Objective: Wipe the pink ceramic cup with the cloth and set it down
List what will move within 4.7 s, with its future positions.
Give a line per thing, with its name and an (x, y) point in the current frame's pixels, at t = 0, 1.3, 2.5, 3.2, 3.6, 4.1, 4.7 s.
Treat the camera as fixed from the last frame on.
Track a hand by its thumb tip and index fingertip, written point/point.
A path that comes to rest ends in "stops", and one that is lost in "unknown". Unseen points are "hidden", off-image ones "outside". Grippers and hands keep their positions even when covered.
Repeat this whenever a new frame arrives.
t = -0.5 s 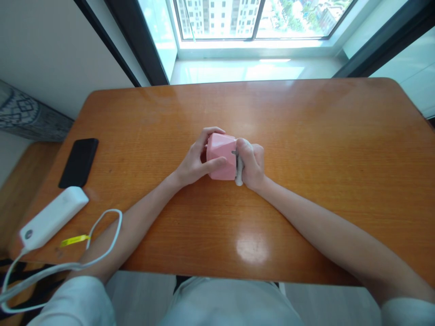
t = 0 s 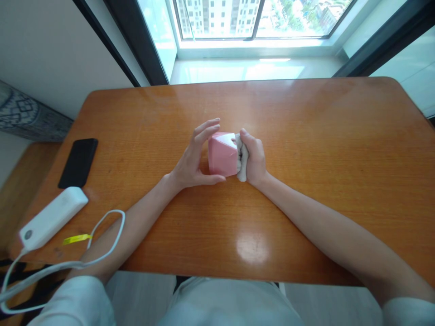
pink faceted ceramic cup: (223, 154) (217, 161) (225, 156) (223, 156) (228, 152) (221, 154) (219, 156)
left hand: (223, 188)/(220, 131) (219, 151)/(228, 144) (234, 181)/(227, 132) (230, 189)/(224, 126) (234, 180)/(229, 132) (231, 179)/(226, 128) (223, 160)/(229, 133)
right hand: (243, 123)/(240, 156) (229, 153)/(234, 181) (243, 130)/(236, 160) (233, 136)/(238, 160) (239, 125)/(240, 145) (230, 149)/(240, 172) (217, 163)/(241, 175)

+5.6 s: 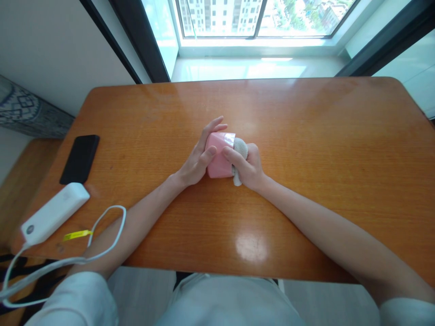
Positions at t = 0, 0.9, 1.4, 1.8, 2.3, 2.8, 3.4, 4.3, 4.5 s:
pink faceted ceramic cup: (220, 155) (220, 155) (220, 155) (220, 154) (226, 153) (231, 155) (236, 153) (232, 153) (232, 154)
light grey cloth: (240, 155) (240, 154) (240, 154) (239, 153) (241, 166) (249, 162) (255, 159) (253, 156) (252, 158)
left hand: (213, 154)/(222, 121) (214, 150)/(225, 125) (214, 147)/(225, 126) (212, 145)/(224, 124) (222, 169)/(224, 122) (239, 193)/(233, 131) (234, 175)/(241, 139) (239, 181)/(233, 138) (239, 182)/(231, 136)
right hand: (222, 147)/(235, 170) (222, 145)/(235, 166) (223, 143)/(233, 166) (222, 141)/(235, 164) (231, 125)/(228, 148) (233, 121)/(226, 141) (240, 115)/(226, 140) (246, 115)/(231, 141) (247, 117)/(230, 144)

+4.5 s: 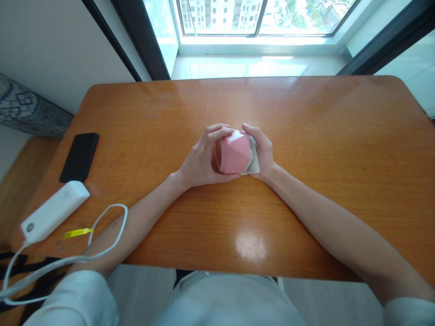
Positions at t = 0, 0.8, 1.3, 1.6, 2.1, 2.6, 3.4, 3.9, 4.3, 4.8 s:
pink faceted ceramic cup: (233, 152) (230, 153) (227, 158) (227, 158) (226, 157) (225, 156) (226, 151) (231, 150) (233, 151) (234, 154)
light grey cloth: (253, 157) (246, 169) (243, 164) (241, 167) (238, 169) (239, 165) (243, 168) (250, 161) (252, 161) (254, 162)
left hand: (240, 181)/(232, 134) (238, 179)/(227, 133) (231, 180)/(229, 139) (230, 181)/(230, 139) (229, 177)/(231, 138) (222, 170)/(235, 131) (231, 185)/(230, 123) (237, 184)/(233, 125) (236, 185)/(234, 126) (236, 180)/(234, 127)
right hand: (248, 115)/(231, 142) (241, 134)/(230, 158) (225, 165)/(242, 177) (222, 176)/(237, 180) (215, 177)/(233, 180) (216, 171)/(235, 178) (226, 137)/(234, 158) (234, 121)/(224, 140) unknown

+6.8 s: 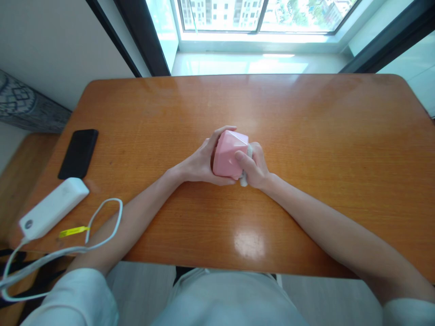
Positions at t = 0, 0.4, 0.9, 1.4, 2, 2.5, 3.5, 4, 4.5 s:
pink faceted ceramic cup: (230, 154) (229, 152) (226, 157) (225, 158) (227, 157) (230, 166) (239, 190) (241, 188) (236, 194)
light grey cloth: (247, 163) (243, 165) (237, 175) (233, 174) (234, 174) (235, 178) (259, 201) (263, 195) (258, 215)
left hand: (233, 187)/(235, 130) (231, 185)/(238, 133) (230, 184)/(243, 140) (228, 174)/(241, 147) (231, 171)/(242, 150) (224, 188)/(234, 135) (216, 188)/(245, 185) (233, 204)/(249, 182) (243, 213)/(235, 159)
right hand: (233, 152)/(240, 172) (222, 176)/(236, 175) (213, 183)/(222, 176) (208, 180)/(217, 173) (209, 178)/(222, 173) (214, 181)/(222, 173) (243, 166)/(231, 171) (249, 147)/(232, 169) (249, 171)/(232, 184)

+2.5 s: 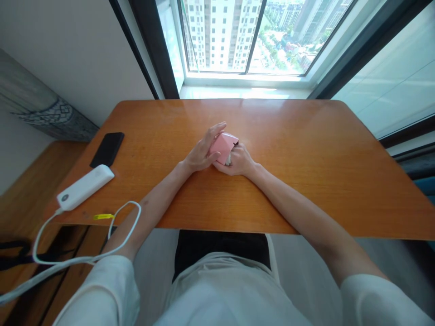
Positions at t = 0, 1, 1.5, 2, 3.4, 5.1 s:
pink faceted ceramic cup: (224, 148) (230, 163) (232, 164) (227, 161) (225, 161) (227, 157)
light grey cloth: (228, 160) (244, 170) (248, 169) (241, 173) hidden (241, 162)
left hand: (220, 157)/(225, 126) (215, 168)/(232, 151) (227, 181)/(236, 157) (231, 170)/(227, 143) (232, 179)/(230, 145) (228, 180)/(229, 139)
right hand: (213, 161)/(219, 159) (231, 142)/(225, 151) (235, 135)/(225, 150) (233, 139)/(225, 155) unknown

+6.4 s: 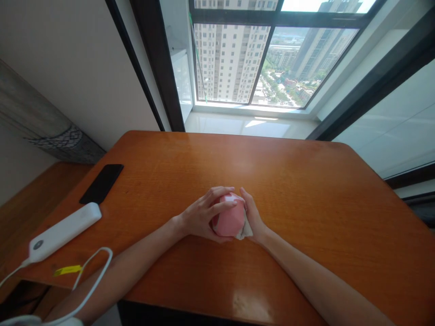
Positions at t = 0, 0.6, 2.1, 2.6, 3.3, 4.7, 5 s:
pink faceted ceramic cup: (229, 216) (224, 216) (218, 207) (220, 204) (230, 211) (231, 214) (221, 225)
light grey cloth: (245, 228) (234, 232) (233, 223) (240, 217) (243, 230) (247, 226) (235, 232)
left hand: (229, 244)/(236, 204) (219, 247)/(231, 188) (218, 235)/(223, 184) (216, 237)/(216, 177) (232, 237)/(229, 200) (227, 242)/(228, 194) (216, 249)/(229, 202)
right hand: (240, 188)/(222, 206) (213, 237)/(223, 239) (229, 224)/(225, 234) (216, 224)/(221, 223) (246, 197)/(229, 199) (243, 197)/(230, 206) (216, 253)/(226, 244)

